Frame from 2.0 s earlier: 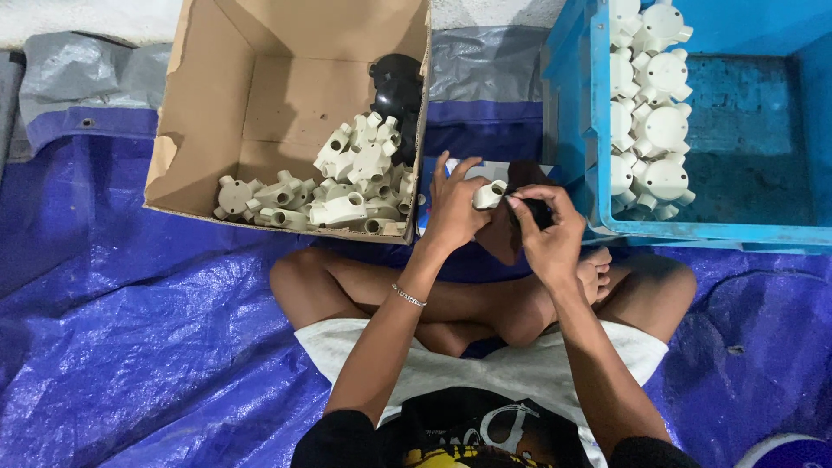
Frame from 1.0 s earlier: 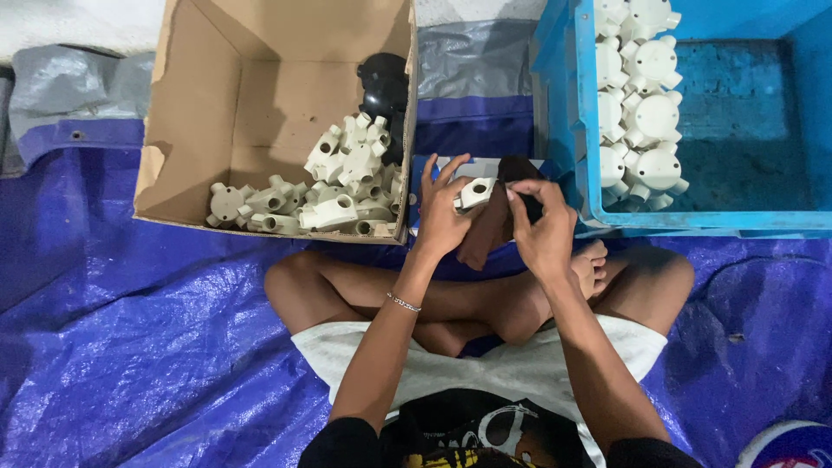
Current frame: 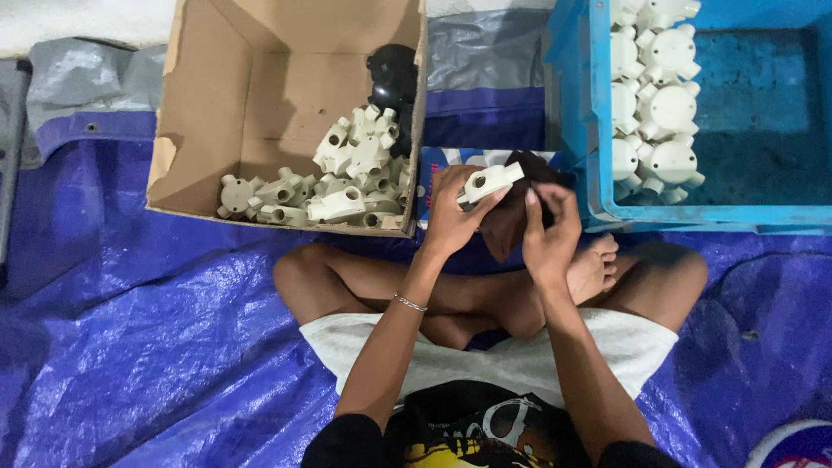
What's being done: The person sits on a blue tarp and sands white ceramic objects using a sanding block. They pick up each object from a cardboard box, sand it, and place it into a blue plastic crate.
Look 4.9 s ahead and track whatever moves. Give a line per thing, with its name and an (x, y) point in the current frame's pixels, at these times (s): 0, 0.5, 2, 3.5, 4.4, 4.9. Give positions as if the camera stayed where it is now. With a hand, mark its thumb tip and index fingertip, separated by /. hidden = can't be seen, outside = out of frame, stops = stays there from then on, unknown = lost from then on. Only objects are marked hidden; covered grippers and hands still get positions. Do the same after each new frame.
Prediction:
dark brown sanding sheet: (520, 202) (521, 199) (524, 184) (519, 173) (512, 161) (517, 166)
left hand: (505, 192)/(489, 177) (494, 201)/(490, 176) (497, 202)/(497, 182) (490, 201)/(489, 173) (489, 182)/(480, 169) (501, 199)/(490, 170)
right hand: (532, 195)/(540, 187) (533, 182)/(541, 173) (508, 180)/(516, 165) (525, 194)/(529, 170) (513, 219)/(500, 200) (526, 172)/(525, 154)

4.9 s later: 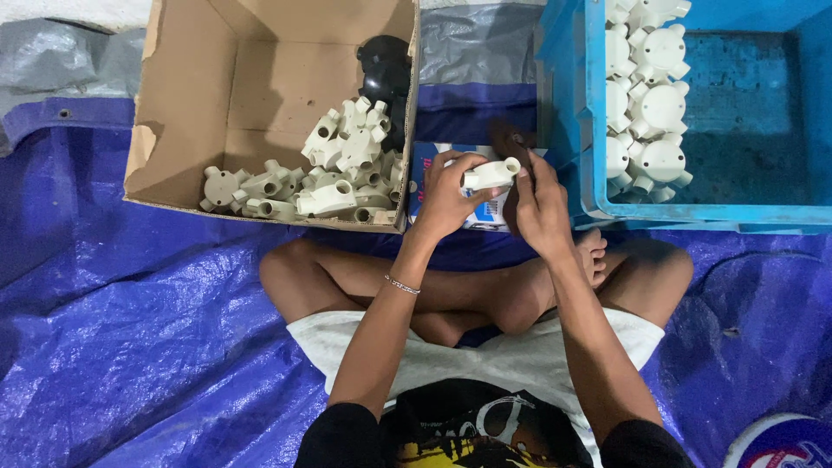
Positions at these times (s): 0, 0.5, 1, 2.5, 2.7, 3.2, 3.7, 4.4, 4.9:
white round junction-box fitting: (490, 175) (481, 172) (467, 192) (483, 166) (502, 157) (628, 66) outside outside outside
dark brown sanding sheet: (514, 162) (514, 179) (502, 161) (512, 177) (517, 205) stops
left hand: (499, 195)/(487, 166) (491, 188)/(476, 165) (481, 195)/(470, 171) (475, 196)/(473, 144) (497, 191)/(495, 133) (612, 95)/(642, 13) (654, 28)/outside (639, 19)/(649, 20) outside
right hand: (524, 168)/(523, 150) (515, 203)/(512, 180) (487, 200)/(486, 185) (499, 215)/(511, 148) (518, 196)/(524, 129) (662, 95)/(679, 15) (716, 6)/outside (685, 8)/outside outside

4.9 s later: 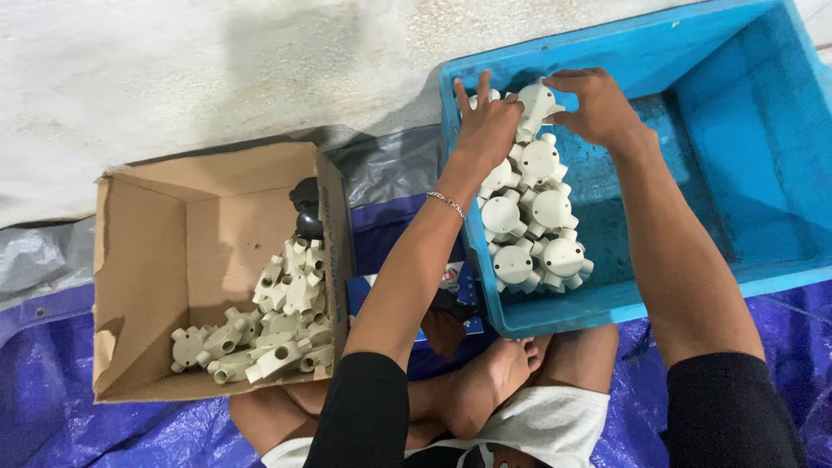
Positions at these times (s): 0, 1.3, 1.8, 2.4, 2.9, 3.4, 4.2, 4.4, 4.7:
white round junction-box fitting: (299, 296) (298, 286) (310, 277) (281, 289) (401, 310) stops
dark brown sanding sheet: (446, 321) (446, 321) (446, 321) (446, 321) (446, 321) (418, 274) (416, 292) (421, 286) (411, 282)
left hand: (499, 129)/(514, 120) (295, 294)/(288, 279) (309, 298)/(300, 279) (290, 312)/(272, 265) (385, 308)/(385, 292) (389, 323)/(387, 294) (400, 327)/(390, 293) (411, 331)/(392, 295) (410, 329)/(390, 295)
right hand: (548, 124)/(543, 79) (309, 300)/(311, 289) (322, 284)/(327, 273) (289, 327)/(255, 274) (395, 365)/(376, 276) (441, 300)/(434, 279) (396, 332)/(392, 325) (415, 307)/(411, 302) (402, 314)/(395, 308)

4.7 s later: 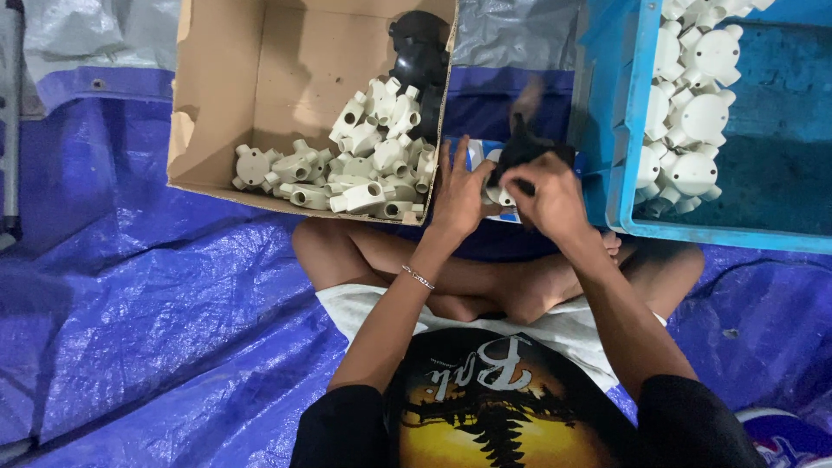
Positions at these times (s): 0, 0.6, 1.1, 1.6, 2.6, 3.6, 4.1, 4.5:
dark brown sanding sheet: (529, 155) (522, 161) (532, 158) (527, 156) (552, 164) (524, 191) (520, 183) (519, 182)
right hand: (506, 186)/(502, 178) (506, 194)/(501, 189) (504, 196)/(497, 180) (509, 190)/(528, 153) (544, 216)/(534, 208) (522, 184)/(523, 179) (516, 172)/(516, 170) (514, 177)/(512, 178)

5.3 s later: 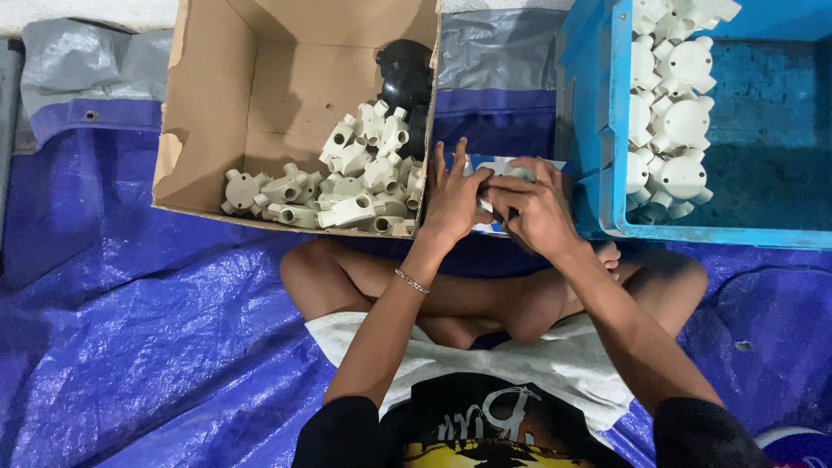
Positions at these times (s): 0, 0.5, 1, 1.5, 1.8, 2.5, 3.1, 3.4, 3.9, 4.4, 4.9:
white round junction-box fitting: (493, 194) (497, 188) (498, 188) (500, 190) (502, 188) (498, 193) (502, 191) (505, 190) (511, 188) (506, 188) (512, 183)
dark brown sanding sheet: (504, 205) (505, 207) (504, 207) (509, 205) (515, 205) (520, 196) (522, 199) (524, 203) (531, 198) (527, 205) (529, 212)
left hand: (487, 219)/(491, 175) (487, 213)/(491, 174) (487, 217)/(490, 176) (495, 218)/(492, 174) (494, 218)/(493, 175) (494, 219)/(492, 173) (491, 206)/(490, 174) (493, 192)/(498, 176) (493, 188)/(499, 173) (498, 201)/(497, 175) (508, 188)/(501, 196)
right hand: (496, 200)/(494, 203) (488, 211)/(484, 209) (487, 209)/(484, 207) (510, 210)/(505, 210) (503, 216)/(496, 214) (509, 208)/(506, 196) (512, 221)/(500, 203) (503, 229)/(497, 208) (502, 219)/(498, 206) (517, 225)/(506, 210) (548, 199)/(536, 181)

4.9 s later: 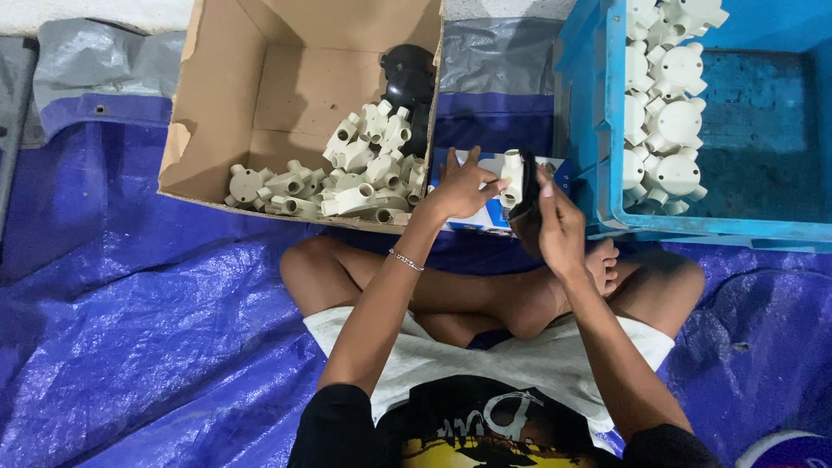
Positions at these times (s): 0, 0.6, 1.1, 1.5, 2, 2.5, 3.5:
white round junction-box fitting: (511, 179) (496, 181) stops
dark brown sanding sheet: (528, 202) (533, 190) (517, 196) (518, 196) (522, 191) (516, 188) (519, 198)
left hand: (507, 183)/(500, 192) (495, 210)/(486, 155) (485, 210)/(490, 170) (483, 207)/(489, 171) (489, 221)/(490, 174) (490, 220)/(492, 168) (483, 210)/(493, 167)
right hand: (547, 188)/(535, 172) (553, 189)/(548, 158) (497, 219)/(492, 205) (495, 219)/(491, 208) (505, 208)/(502, 202) (509, 191)/(501, 185) (504, 216)/(492, 199)

